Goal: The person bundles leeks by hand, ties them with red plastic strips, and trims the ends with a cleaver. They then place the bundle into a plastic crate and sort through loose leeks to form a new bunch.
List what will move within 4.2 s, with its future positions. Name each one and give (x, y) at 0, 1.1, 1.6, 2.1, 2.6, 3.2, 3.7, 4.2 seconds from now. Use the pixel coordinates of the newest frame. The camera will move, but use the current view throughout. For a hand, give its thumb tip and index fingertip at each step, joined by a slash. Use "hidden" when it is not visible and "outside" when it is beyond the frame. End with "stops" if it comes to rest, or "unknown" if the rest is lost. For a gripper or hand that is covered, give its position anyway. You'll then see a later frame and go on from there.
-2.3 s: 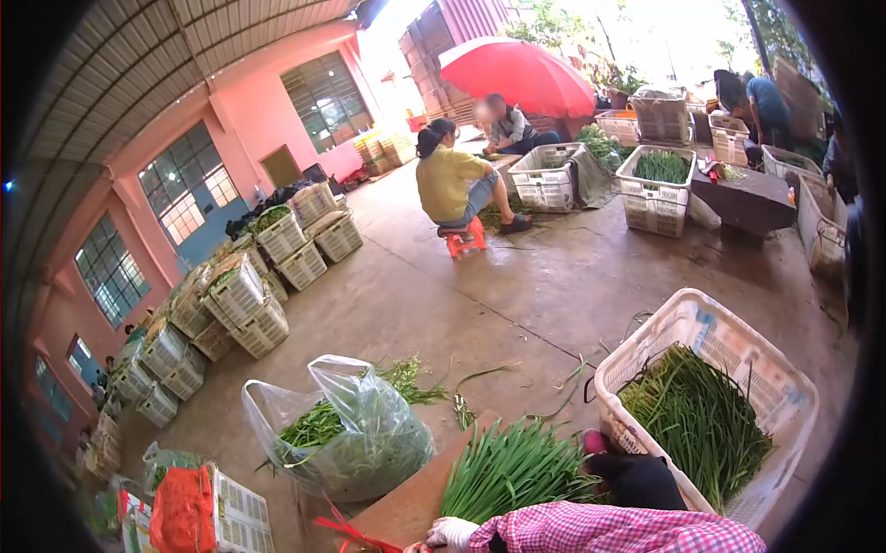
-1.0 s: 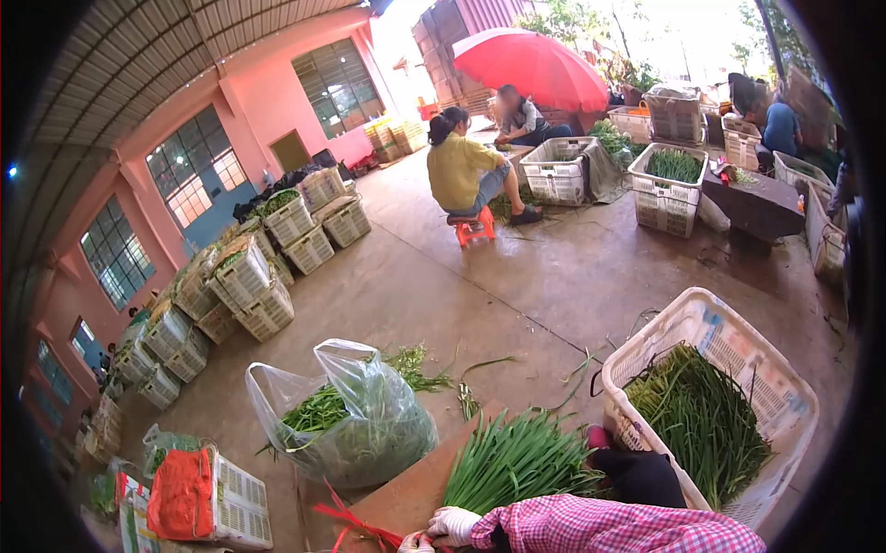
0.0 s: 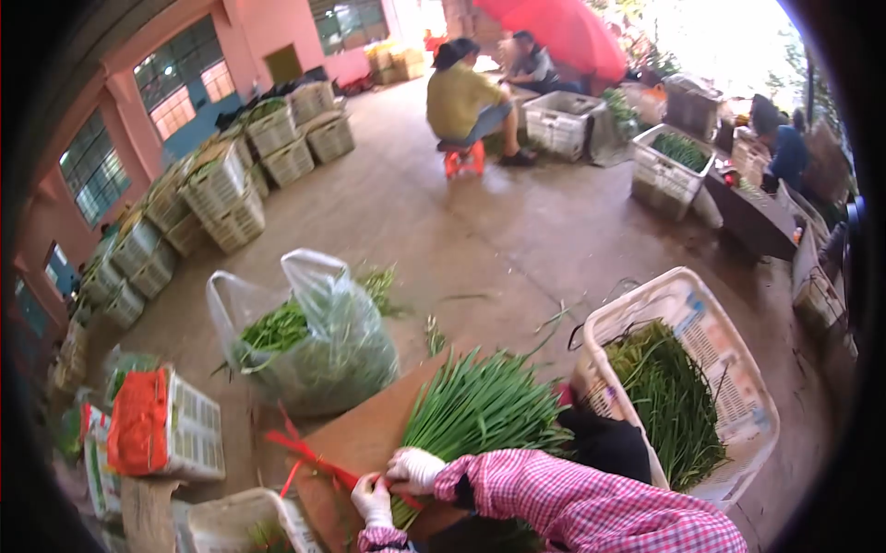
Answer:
bundle of green leeks: (473, 418) (473, 418) (473, 418) (473, 418) (473, 418) (473, 418) (473, 418) (484, 455)

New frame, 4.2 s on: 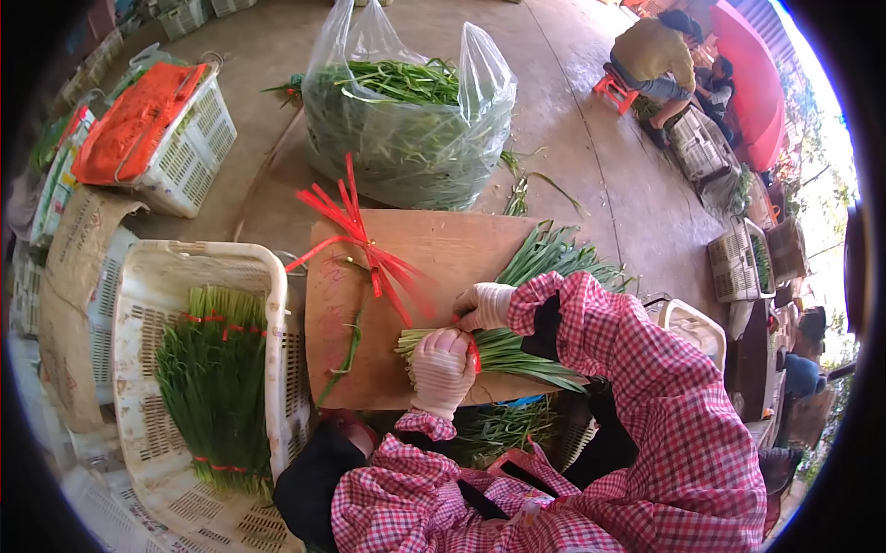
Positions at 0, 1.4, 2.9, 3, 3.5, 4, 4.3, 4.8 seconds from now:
bundle of green leeks: (519, 346) (530, 289) (549, 278) (552, 271) (550, 269) (517, 307) (524, 304) (534, 301)
red plastic tie strip: (473, 354) hidden (477, 360) (480, 373) (482, 364) (487, 354) (478, 350) (477, 358)
left hand: (474, 349)/(468, 335) (500, 360)/(496, 350) (479, 357)/(472, 357) (484, 364)/(475, 357) (594, 459)/(578, 436) (471, 344)/(465, 329) (465, 342)/(456, 339) (520, 386)/(520, 383)
right hand: (461, 329)/(458, 320) (427, 369)/(430, 358) (479, 338)/(475, 328) (469, 337)/(466, 329) (465, 350)/(463, 338) (500, 383)/(511, 363) (504, 370)/(506, 364) (476, 341)/(471, 334)

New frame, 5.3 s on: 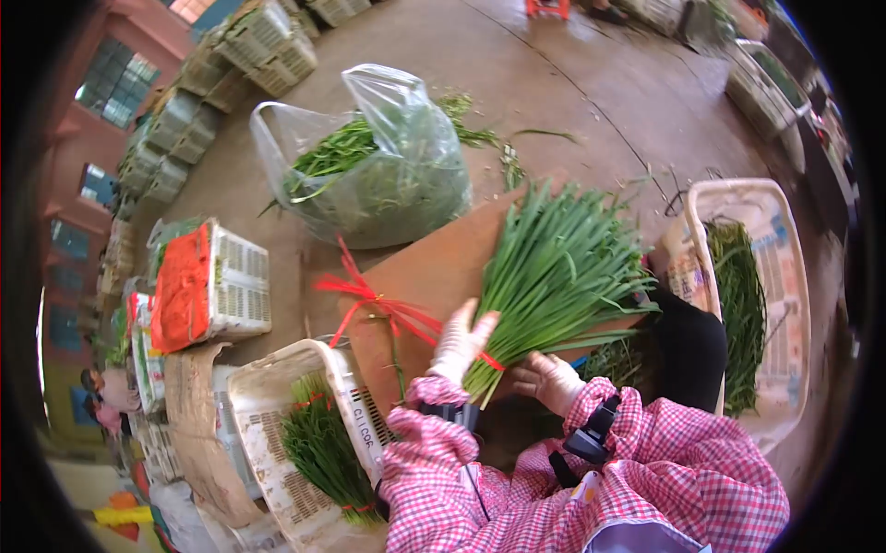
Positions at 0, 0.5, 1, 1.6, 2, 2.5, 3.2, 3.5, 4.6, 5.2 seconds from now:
bundle of green leeks: (543, 288) (558, 330) (454, 256) (380, 304) (476, 354) (465, 334) (462, 342) (459, 345) (463, 352) (463, 352)
red plastic tie strip: (489, 361) (543, 428) (540, 446) (539, 357) (526, 327) hidden hidden hidden hidden hidden
cleaver with dark handle: hidden hidden hidden (600, 249) (600, 249) (598, 243) (621, 285) (601, 330) (575, 330) (573, 322)
left hand: (494, 317)/(470, 302) (540, 389)/(533, 363) (503, 439)/(500, 381) (507, 356)/(485, 331) (544, 418)/(539, 396) (548, 335)/(526, 269) (553, 343)/(534, 296) (553, 342)/(535, 303) stops
right hand: (534, 357)/(523, 352) (564, 393)/(558, 372) (569, 394)/(543, 330) (509, 356)/(487, 287) (544, 388)/(536, 356) (613, 274)/(612, 257) (625, 331)/(624, 309) (615, 379)/(617, 353) (595, 374)/(593, 357) (592, 364)/(592, 352)

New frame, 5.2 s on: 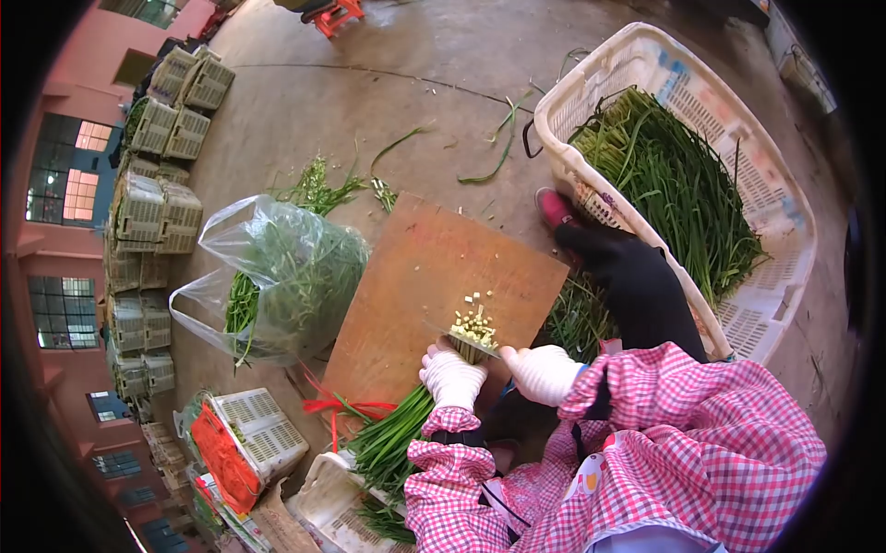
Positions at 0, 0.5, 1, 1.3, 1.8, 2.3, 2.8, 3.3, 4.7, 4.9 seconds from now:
bundle of green leeks: (406, 422) (410, 420) (413, 457) (417, 533) outside outside outside outside outside outside
red plastic tie strip: hidden hidden hidden (444, 542) outside outside outside outside outside outside
cleaver with dark handle: (480, 347) (475, 336) (477, 305) (474, 315) stops
left hand: (485, 362)/(443, 343) (482, 364)/(440, 341) (467, 413)/(411, 390) (422, 527)/(332, 525) outside outside/(457, 548) outside/(451, 547) outside/(455, 539) outside outside
right hand: (522, 373)/(518, 360) (510, 350)/(511, 344) (516, 336)/(500, 305) (491, 524)/(427, 467) outside/(457, 530) outside/(477, 529) outside outside outside/(414, 525) outside

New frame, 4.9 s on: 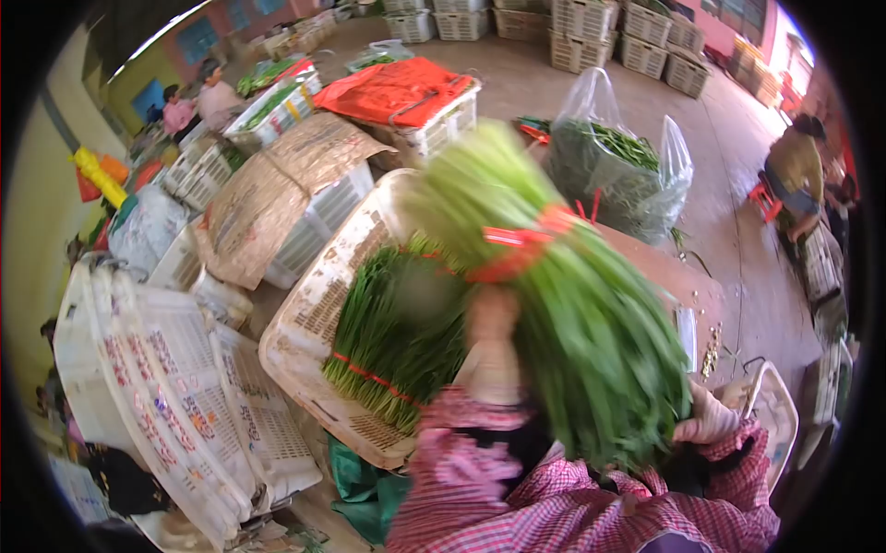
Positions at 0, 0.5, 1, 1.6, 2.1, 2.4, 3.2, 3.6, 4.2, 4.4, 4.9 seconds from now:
bundle of green leeks: (561, 297) (382, 249) (446, 287) (451, 288) (457, 278) stops
red plastic tie strip: (526, 242) (386, 233) (446, 262) (470, 265) (452, 251) stops
cleaver with dark handle: (687, 346) (687, 346) (687, 346) (687, 346) (687, 346) (687, 346) (652, 339) (729, 350) (698, 313) stops
bunch of red plastic strips: (587, 212) (587, 212) (587, 212) (587, 212) (587, 212) (587, 212) (594, 242) (594, 248) (586, 271) (583, 268) (579, 268)
single leek scrap: hidden (607, 326) (607, 326) (607, 326) (607, 332) (546, 358) hidden hidden hidden hidden hidden
left hand: (493, 284)/(515, 250) (392, 244)/(366, 212) (474, 275)/(457, 261) (479, 275)/(460, 257) (487, 249)/(475, 231) (554, 257)/(547, 236) (607, 260)/(595, 232) (590, 275)/(595, 258) (580, 279)/(574, 255) (587, 291)/(574, 261) (591, 299)/(576, 263)
right hand: (680, 436)/(663, 370) (642, 429)/(639, 419) (628, 439)/(623, 437) (636, 384)/(634, 379) (630, 346)/(637, 333) (605, 406)/(605, 393) (667, 374)/(667, 360) (719, 362)/(728, 355) (694, 308)/(698, 302) (643, 255)/(645, 251) (616, 237)/(619, 239)

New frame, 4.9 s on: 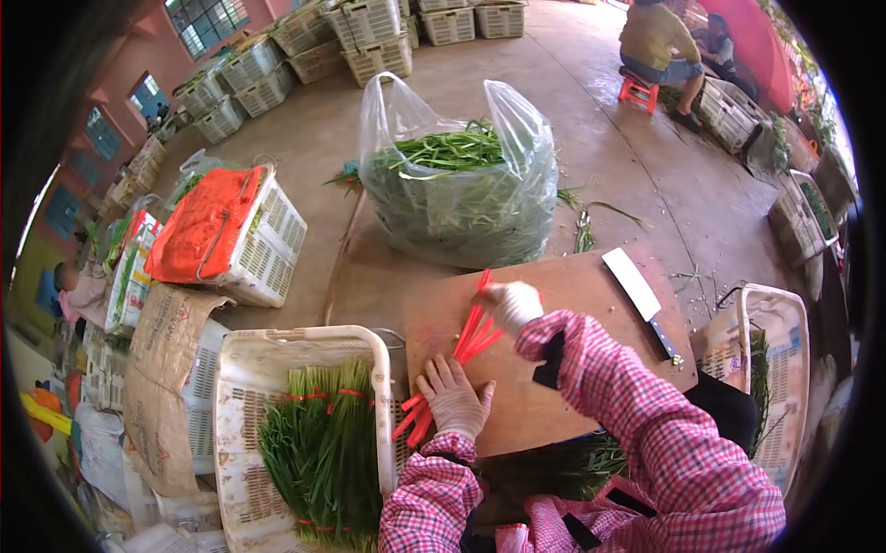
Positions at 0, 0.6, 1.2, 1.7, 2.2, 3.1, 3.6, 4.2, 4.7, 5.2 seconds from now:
bunch of red plastic strips: (454, 362) (547, 325) stops
red plastic tie strip: (478, 297) (613, 346) (561, 380) (563, 359) (564, 337) stops
handful of loose leeks: hidden hidden hidden (732, 446) (732, 446) (716, 447) (758, 446) (796, 428) (782, 444) (804, 443)
left hand: (490, 383)/(449, 356) (585, 405)/(553, 365) (557, 404)/(544, 412) (557, 355)/(543, 371) (608, 432)/(590, 435) (748, 401)/(735, 403) (756, 461)/(755, 464) (766, 460)/(759, 470) (761, 449)/(763, 452) (771, 471)/(764, 474)
right hand: (482, 299)/(488, 295) (678, 328)/(668, 331) (649, 376)/(651, 357) (774, 428)/(771, 428) (704, 476)/(714, 472) (697, 480)/(703, 473) (739, 479)/(732, 477) (755, 489)/(772, 463) unknown

